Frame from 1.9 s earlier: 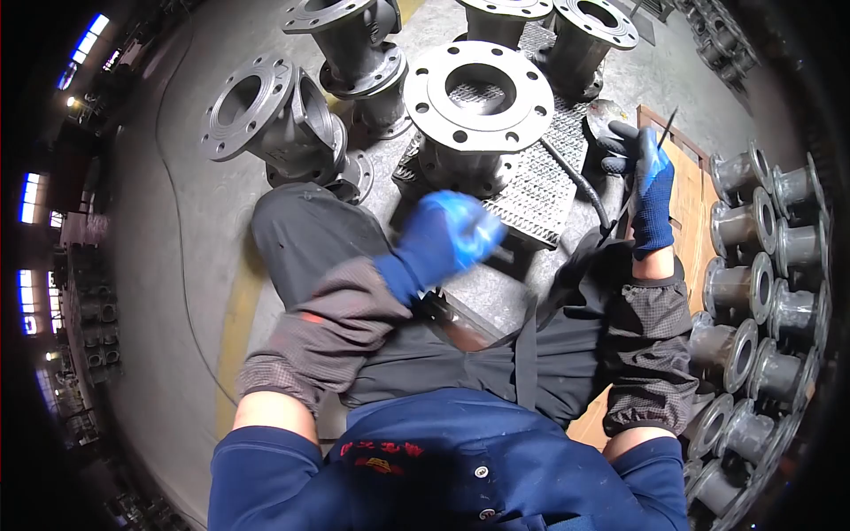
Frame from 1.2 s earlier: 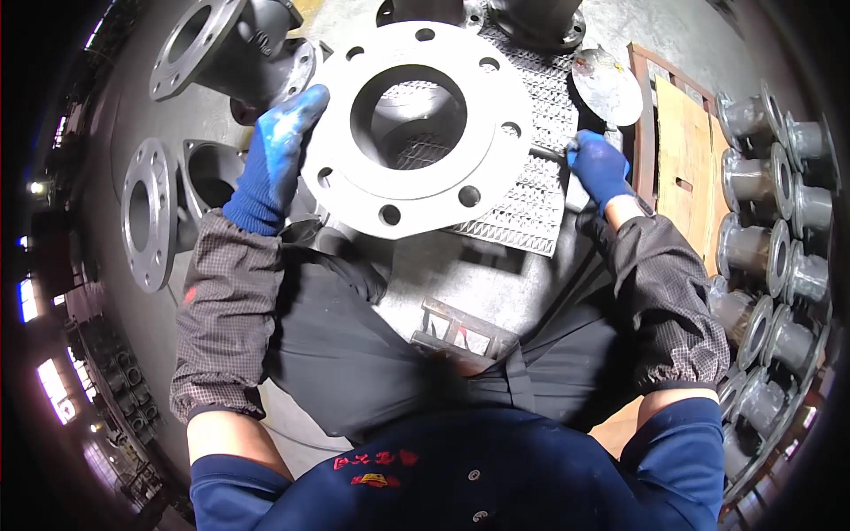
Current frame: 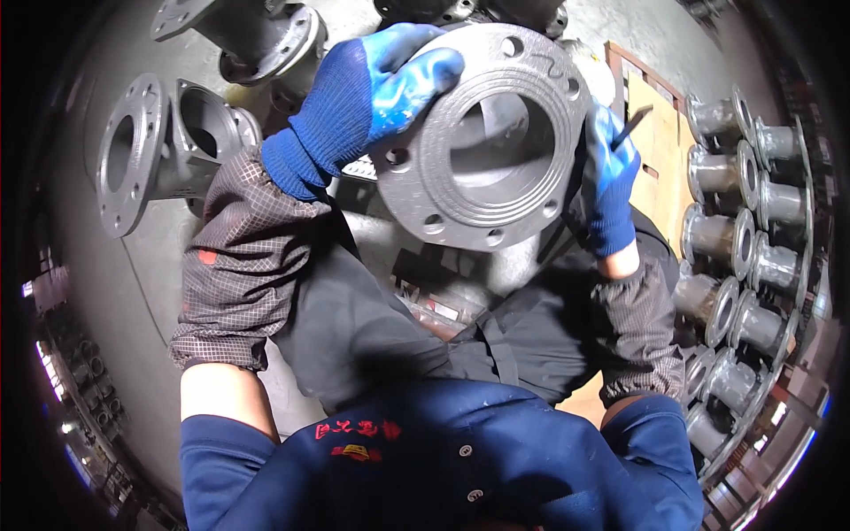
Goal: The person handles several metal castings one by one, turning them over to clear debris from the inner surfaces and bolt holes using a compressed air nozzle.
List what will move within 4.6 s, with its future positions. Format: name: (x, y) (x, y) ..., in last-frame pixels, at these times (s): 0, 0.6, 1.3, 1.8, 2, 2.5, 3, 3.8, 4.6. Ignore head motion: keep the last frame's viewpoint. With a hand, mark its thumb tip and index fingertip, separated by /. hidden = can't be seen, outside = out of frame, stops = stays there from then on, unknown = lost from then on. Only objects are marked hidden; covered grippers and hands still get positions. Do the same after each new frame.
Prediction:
grey flanged valve body casting: (481, 138) (398, 140) (409, 119) (402, 145) (389, 151) (385, 120) (402, 75) (409, 105) (393, 133)
thin flat metal scraper: (631, 127) (421, 241) (507, 143) (539, 109) (521, 110) (524, 102) (512, 122) hidden (538, 123)
left hand: (452, 63)/(444, 41) (289, 54)/(287, 45) (327, 140)/(299, 96) (298, 151)/(322, 117) (300, 147)/(310, 106) (322, 117)/(302, 56) (365, 68)/(364, 14) (342, 54)/outside (341, 110)/(291, 55)
right hand: (593, 117)/(589, 98) (412, 206)/(435, 154) (576, 79)/(559, 76) (520, 108)/(493, 112) (476, 134)/(479, 112) (500, 103)/(473, 105) (501, 113)/(473, 120) (524, 116)/(497, 127) (512, 128)/(493, 142)

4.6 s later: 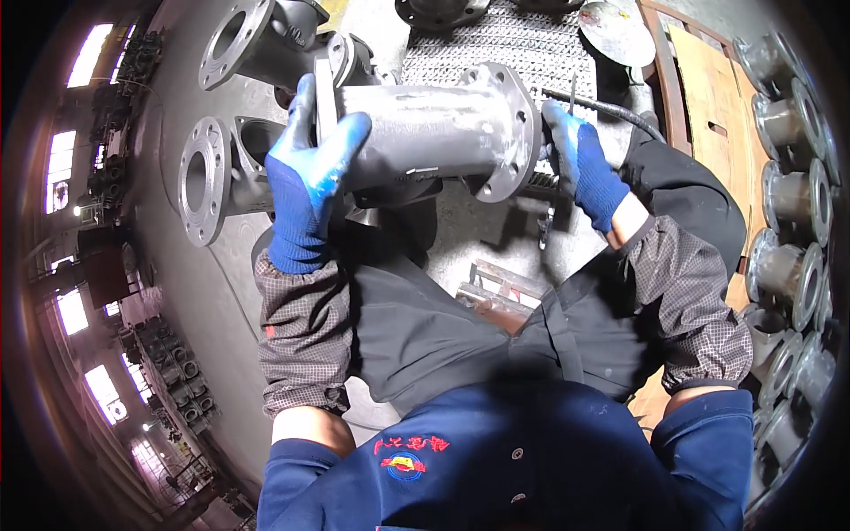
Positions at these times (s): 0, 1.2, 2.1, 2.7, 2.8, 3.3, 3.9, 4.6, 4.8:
grey flanged valve body casting: (425, 133) (451, 112) (472, 109) (419, 120) (418, 112) (429, 111) (470, 110) (476, 107) (478, 112)
thin flat metal scraper: (572, 96) outside outside (530, 47) (516, 40) (535, 30) (589, 47) (616, 68) (623, 74)
left hand: (364, 123)/(317, 87) (403, 101)/(361, 47) (372, 86)/(408, 75) (325, 117)/(319, 84) (319, 105)/(325, 76) (295, 96)/(308, 75) (363, 86)/(380, 74) (374, 88)/(397, 81) (388, 112)/(400, 114)
right hand: (548, 105)/(534, 124) (489, 30)/(461, 24) (528, 21)/(526, 15) (508, 67)/(498, 69) (502, 63)/(497, 66) (519, 44)/(512, 33) (569, 65)/(559, 71) (581, 98)/(573, 92) (619, 76)/(611, 64)

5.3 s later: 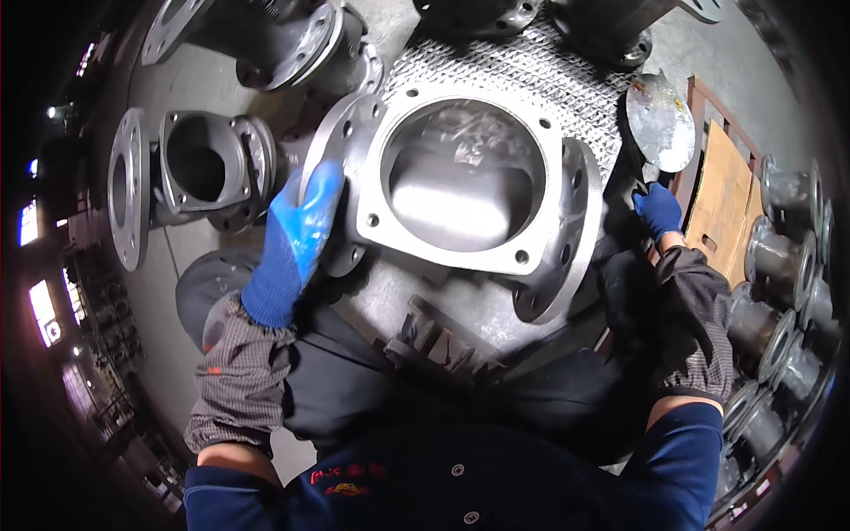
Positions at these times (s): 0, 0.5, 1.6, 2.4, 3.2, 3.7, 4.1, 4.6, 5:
grey flanged valve body casting: (454, 192) (476, 188) (377, 312) (460, 177) (453, 184) (457, 182) (460, 180) stops
thin flat metal scraper: hidden hidden (485, 342) hidden (531, 97) (537, 98) (539, 94) (544, 105) (561, 84)
pneumatic pencil tool with hose: hidden (694, 171) (365, 298) (594, 201) (504, 109) (506, 108) (510, 105) (517, 113) (519, 96)
left hand: (331, 172)/(337, 171) (364, 137)/(354, 117) (394, 373)/(532, 304) (373, 102)/(378, 87) (384, 106)/(377, 83) (380, 89)/(377, 77) (390, 89)/(379, 74) (393, 85)/(376, 79) (396, 87)/(385, 74)
right hand: (636, 192)/(646, 193) (686, 222)/(695, 217) (423, 376)/(430, 339) (569, 220)/(569, 201) (548, 109)/(511, 99) (554, 109)/(526, 94) (556, 110)/(531, 95) (559, 114)/(542, 97) (560, 101)/(544, 79)

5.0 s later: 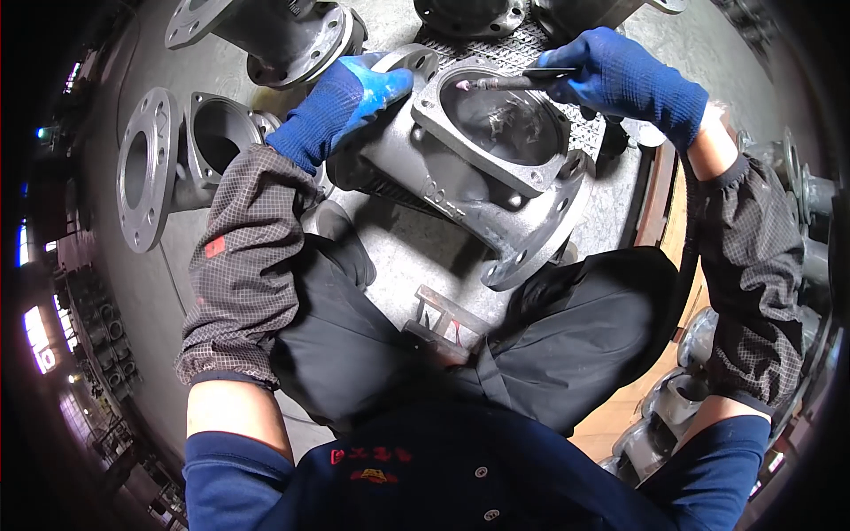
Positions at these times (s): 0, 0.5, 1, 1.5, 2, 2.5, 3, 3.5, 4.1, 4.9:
grey flanged valve body casting: (467, 162) (468, 162) (465, 168) (463, 169) (475, 192) (478, 131) (479, 125) (484, 130) (488, 160) (466, 127)
thin flat metal scraper: (550, 72) (650, 77) (629, 146) (602, 161) (701, 189) (648, 181) (579, 175) (498, 174) hidden hidden
pneumatic pencil tool with hose: (515, 84) (589, 66) (589, 140) (565, 176) (658, 176) (388, 207) (374, 188) (413, 197) (623, 252) (558, 331)
left hand: (411, 78)/(395, 70) (397, 90)/(407, 79) (390, 110)/(403, 85) (405, 159)/(371, 61) (425, 156)/(458, 102) (369, 90)/(381, 51) (386, 109)/(387, 40) (396, 76)/(388, 60) (461, 107)/(445, 42) (389, 125)/(412, 77)
right hand: (550, 86)/(535, 69) (617, 100)/(608, 87) (596, 148)/(591, 143) (571, 166)/(560, 167) (658, 178)/(641, 139) (432, 172)/(366, 228) (380, 191)/(406, 190) (447, 248)/(446, 193) (620, 236)/(611, 232) (565, 177)/(546, 177)

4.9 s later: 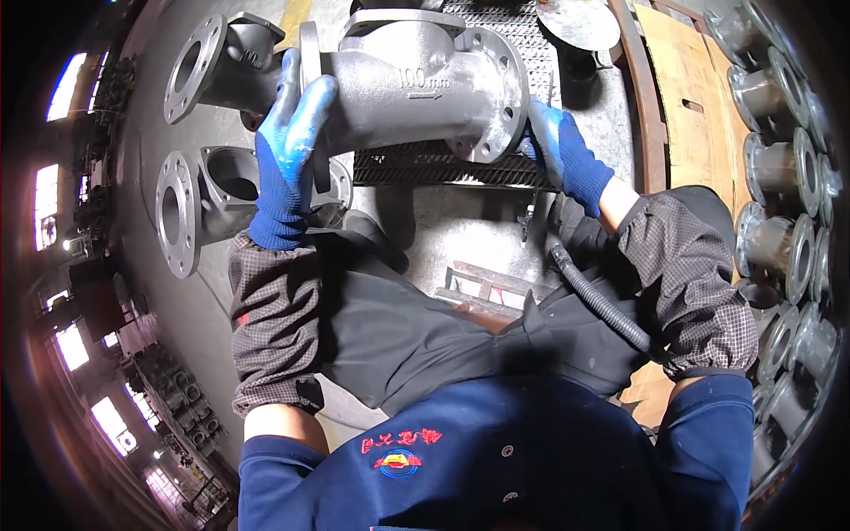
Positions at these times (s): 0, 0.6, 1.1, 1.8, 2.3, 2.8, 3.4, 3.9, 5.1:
grey flanged valve body casting: (412, 93) (425, 136) (429, 121) (411, 104) (420, 141) (431, 122) (434, 96) (444, 96) (458, 103)
thin flat metal scraper: hidden hidden hidden hidden (563, 93) (586, 73) (565, 129) (542, 184) (530, 121)
left hand: (334, 110)/(330, 69) (321, 117)/(331, 71) (340, 80)/(360, 39) (309, 104)/(308, 72) (312, 115)/(304, 75) (349, 77)/(311, 39) (344, 43)/(351, 13) (367, 48)/(366, 6) (390, 35)/(392, 3)
right hand: (527, 104)/(515, 113) (531, 101)/(532, 118) (524, 130)/(517, 128) (526, 105)/(501, 127) (534, 119)/(521, 127) (562, 78)/(541, 95) (592, 53)/(559, 69) (541, 213)/(538, 176) (530, 149)/(540, 117)

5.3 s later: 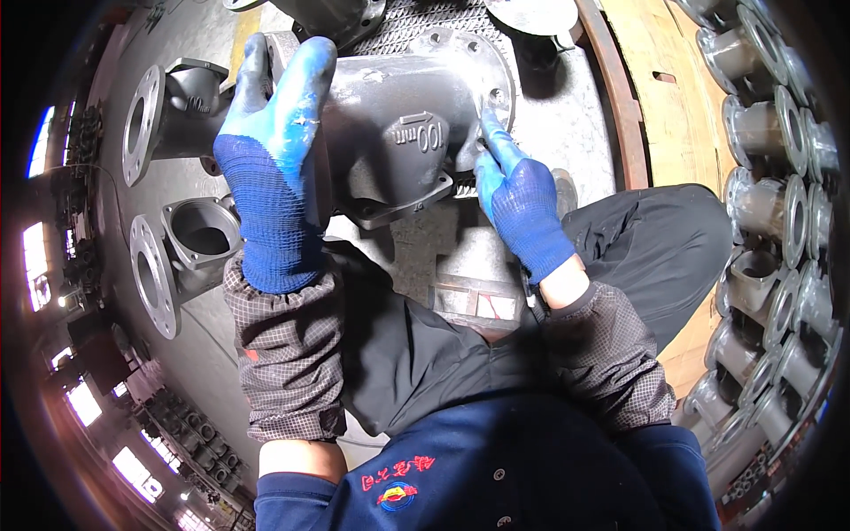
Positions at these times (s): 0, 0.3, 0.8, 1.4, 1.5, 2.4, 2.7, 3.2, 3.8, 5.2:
grey flanged valve body casting: (401, 127) (397, 127) (394, 125) (378, 124) (377, 125) (371, 131) (358, 126) (376, 131) (382, 129) (384, 133)
thin flat metal scraper: (479, 109) (479, 120) (475, 106) hidden hidden hidden (435, 38) hidden hidden hidden
pneumatic pencil tool with hose: (532, 249) (532, 249) (532, 249) (532, 249) (532, 249) (532, 249) (532, 249) (532, 249) (525, 234) (377, 148)
left hand: (325, 82)/(320, 40) (308, 86)/(307, 40) (306, 92)/(305, 39) (279, 95)/(270, 51) (274, 96)/(259, 49) (245, 91)/(259, 60) (332, 77)/(282, 55) (311, 90)/(238, 90) (305, 102)/(292, 72) (313, 166)/(310, 119)
right hand: (487, 158)/(489, 121) (487, 160)/(488, 123) (485, 144)/(482, 109) (482, 87)/(480, 46) (474, 86)/(469, 54) (399, 145)/(383, 138) (419, 89)/(404, 73) (569, 75)/(550, 75) (530, 181)/(524, 187) (395, 223)/(372, 239)

